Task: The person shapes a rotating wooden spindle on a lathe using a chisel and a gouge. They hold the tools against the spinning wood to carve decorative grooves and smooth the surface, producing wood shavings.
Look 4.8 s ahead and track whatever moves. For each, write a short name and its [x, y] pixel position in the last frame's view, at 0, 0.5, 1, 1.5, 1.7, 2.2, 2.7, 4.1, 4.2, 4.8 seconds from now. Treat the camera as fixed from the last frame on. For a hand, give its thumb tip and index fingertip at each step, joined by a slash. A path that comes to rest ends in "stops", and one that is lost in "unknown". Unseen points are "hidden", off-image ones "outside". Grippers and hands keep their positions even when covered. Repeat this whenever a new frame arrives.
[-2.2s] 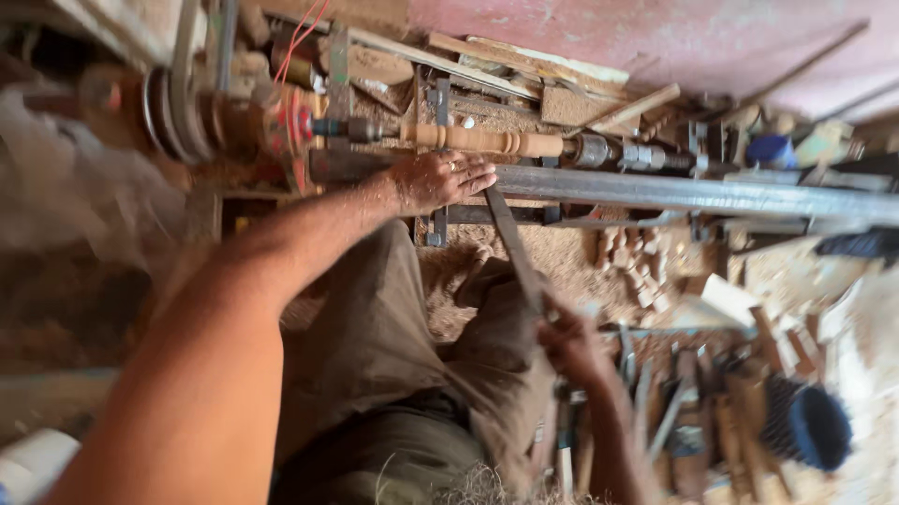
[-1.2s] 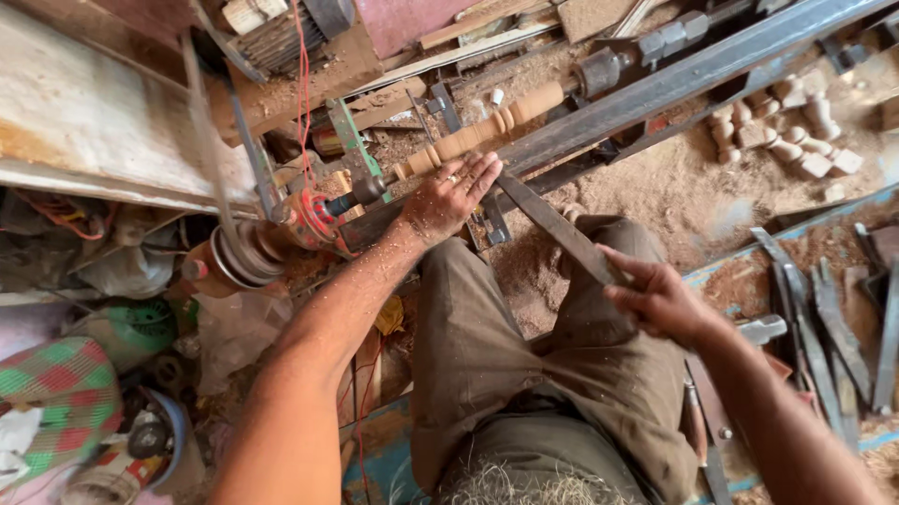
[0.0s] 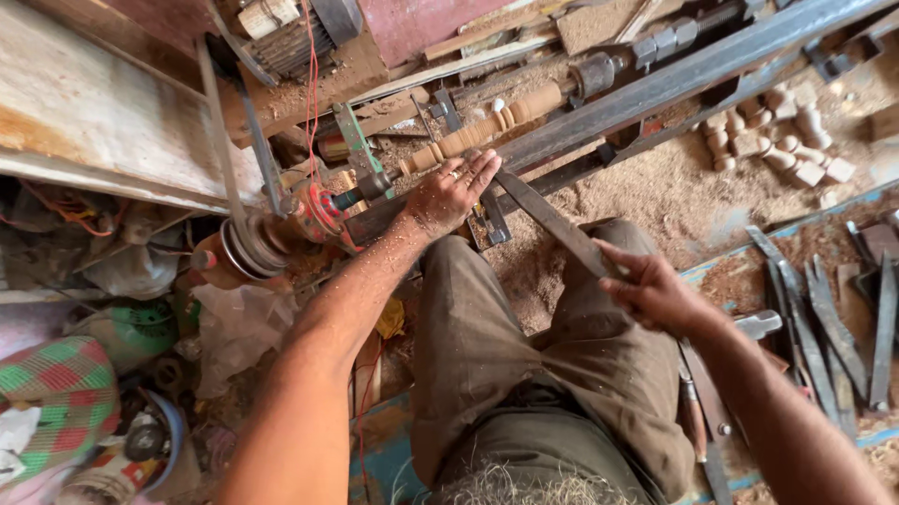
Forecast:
long flat steel chisel: [556, 226] [543, 241] [574, 217] [552, 237] [541, 242] [519, 255] [509, 257] [568, 218] [556, 226] [578, 209]
left hand: [471, 178]/[495, 159] [489, 211]/[511, 154] [486, 188]/[510, 160] [487, 183]/[509, 163] [489, 183]/[510, 160] [483, 177]/[510, 157] [474, 184]/[514, 152] [481, 175]/[508, 150] [477, 176]/[508, 152] [491, 178]/[511, 156]
right hand: [603, 285]/[598, 245] [559, 308]/[568, 263] [629, 272]/[614, 234] [582, 310]/[586, 265] [563, 318]/[575, 274] [517, 322]/[535, 280] [495, 318]/[522, 278] [621, 282]/[611, 244] [593, 295]/[595, 253] [642, 265]/[627, 226]

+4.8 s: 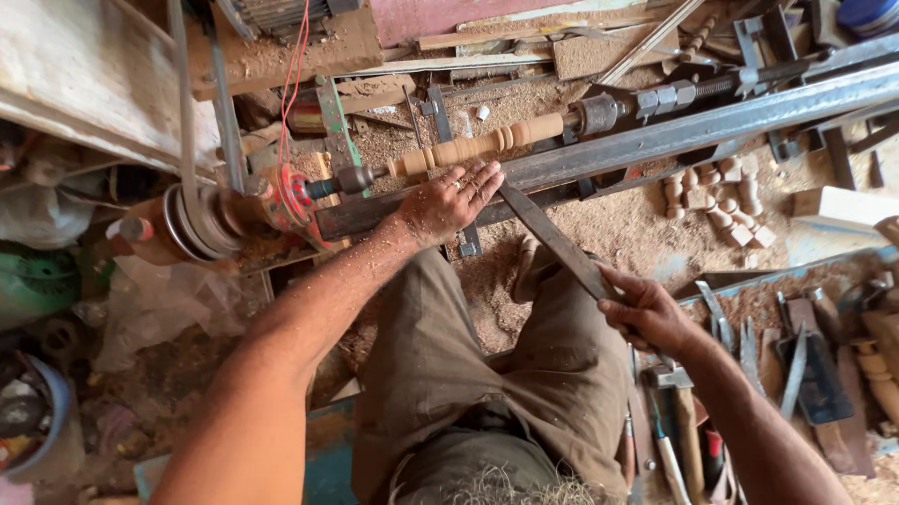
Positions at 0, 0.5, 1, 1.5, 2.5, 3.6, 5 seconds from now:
long flat steel chisel: [553, 240] [541, 267] [592, 234] [577, 250] [581, 250] [565, 257] [579, 249]
left hand: [473, 191]/[498, 174] [478, 246]/[508, 187] [515, 170]/[546, 162] [519, 184]/[549, 169] [524, 181]/[553, 166] [511, 183]/[547, 166] [501, 178]/[545, 166]
right hand: [603, 304]/[594, 264] [565, 345]/[576, 301] [634, 300]/[634, 264] [606, 332]/[610, 295] [608, 329]/[613, 289] [580, 336]/[590, 295] [608, 312]/[608, 276]

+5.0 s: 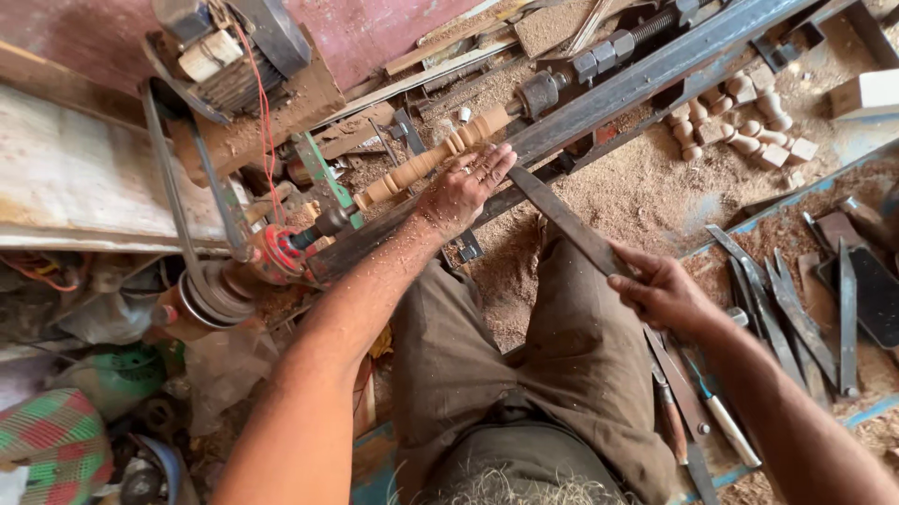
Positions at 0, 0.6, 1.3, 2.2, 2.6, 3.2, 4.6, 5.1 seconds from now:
long flat steel chisel: [567, 224] [521, 248] [556, 233] [513, 253] [555, 238] [551, 232] [594, 187] [581, 211]
left hand: [475, 176]/[512, 154] [473, 179]/[510, 155] [486, 172]/[515, 155] [483, 181]/[517, 157] [486, 176]/[521, 154] [478, 176]/[514, 150] [498, 158]/[523, 136] [495, 157]/[525, 136]
right hand: [611, 281]/[606, 244] [524, 322]/[538, 279] [596, 304]/[592, 266] [506, 325]/[527, 283] [588, 310]/[590, 269] [583, 308]/[585, 266] [676, 243]/[661, 209] [632, 275]/[628, 234]

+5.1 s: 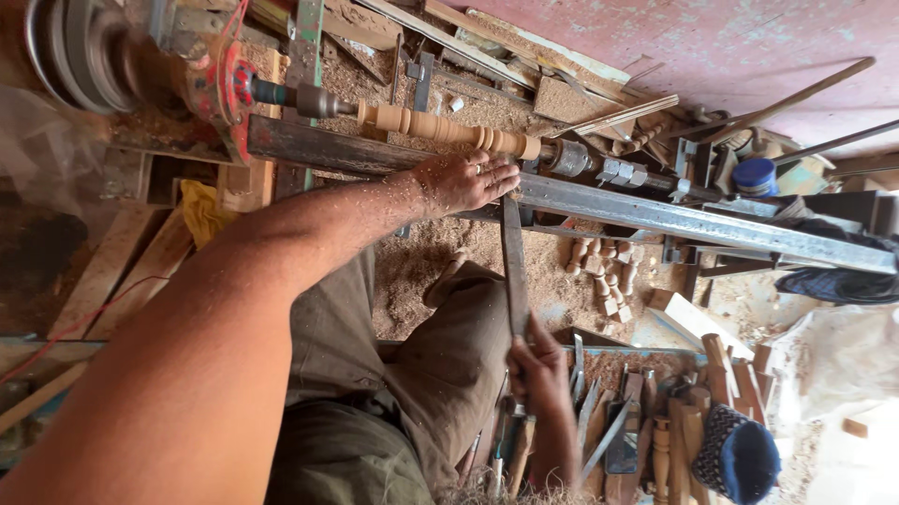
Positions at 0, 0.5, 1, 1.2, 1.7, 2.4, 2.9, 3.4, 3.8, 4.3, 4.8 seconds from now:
long flat steel chisel: [514, 267] [573, 320] [512, 277] [501, 279] [496, 267] [512, 271] [482, 270] [449, 260] [466, 267] [507, 269] [469, 266]
left hand: [483, 172]/[520, 177] [561, 299]/[585, 296] [546, 254]/[540, 277] [514, 253]/[502, 275] [478, 178]/[521, 195] [469, 169]/[520, 189] [471, 186]/[513, 191] [462, 181]/[507, 189] [457, 177]/[505, 189] [455, 170]/[502, 184] [451, 176]/[501, 180]
right hand: [515, 340]/[529, 307] [609, 371]/[602, 327] [479, 375]/[508, 343] [470, 358]/[502, 327] [468, 342]/[497, 312] [504, 350]/[524, 316] [450, 348]/[480, 317] [402, 325]/[443, 302] [432, 341]/[464, 311] [510, 344]/[520, 305] [442, 342]/[472, 311]

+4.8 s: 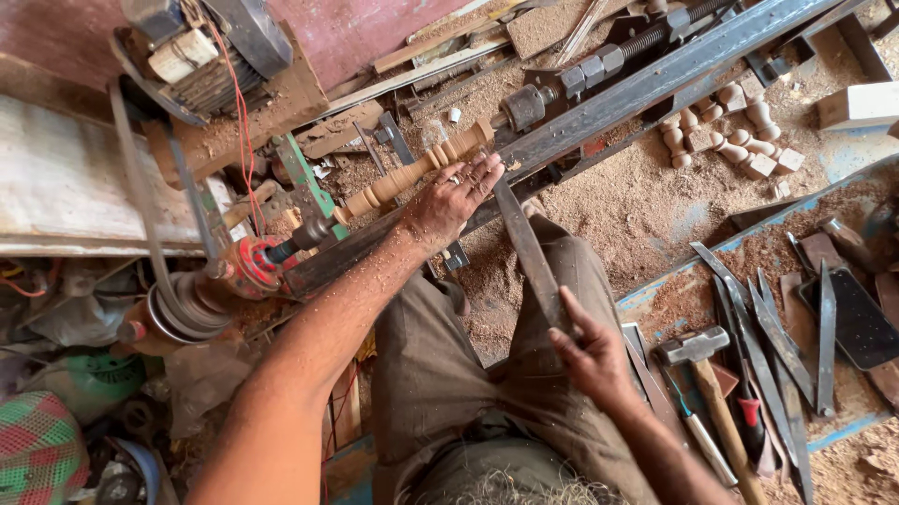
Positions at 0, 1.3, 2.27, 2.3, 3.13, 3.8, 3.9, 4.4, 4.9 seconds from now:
long flat steel chisel: [530, 252] [564, 231] [556, 235] [559, 234] [564, 225] [587, 205] [586, 202] [561, 237] [585, 212]
left hand: [462, 190]/[499, 163] [461, 186]/[499, 166] [470, 184]/[502, 163] [472, 185]/[503, 164] [477, 183]/[503, 163] [486, 180]/[509, 160] stops
right hand: [552, 334]/[563, 288] [623, 295]/[612, 261] [599, 310]/[598, 265] [606, 307]/[603, 262] [632, 299]/[623, 257] [670, 259]/[651, 219] [668, 257]/[648, 217] [606, 323]/[607, 278] [659, 269]/[642, 233]

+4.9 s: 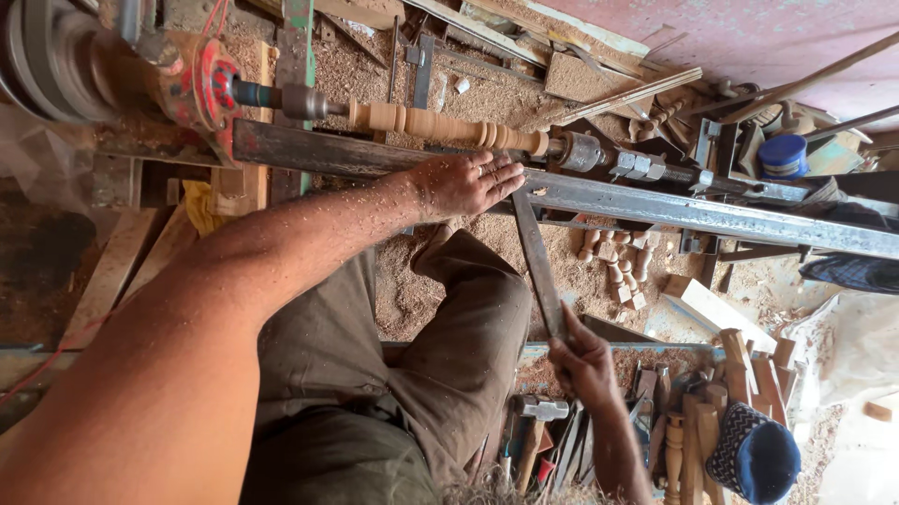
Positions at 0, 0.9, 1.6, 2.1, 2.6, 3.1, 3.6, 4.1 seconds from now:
long flat steel chisel: [537, 262] [484, 272] [534, 263] [468, 268] [471, 260] [522, 263] [471, 259] [450, 247]
left hand: [487, 178]/[517, 177] [486, 174]/[515, 177] [488, 176]/[519, 174] [472, 172]/[509, 175] [471, 161]/[517, 169] [468, 157]/[514, 167] [465, 159]/[513, 165] [457, 153]/[514, 160]
right hand: [555, 340]/[559, 304] [455, 348]/[486, 315] [547, 341]/[555, 302] [433, 341]/[466, 310] [435, 339]/[468, 307] [528, 341]/[540, 301] [439, 334]/[469, 304] [398, 315]/[440, 289]

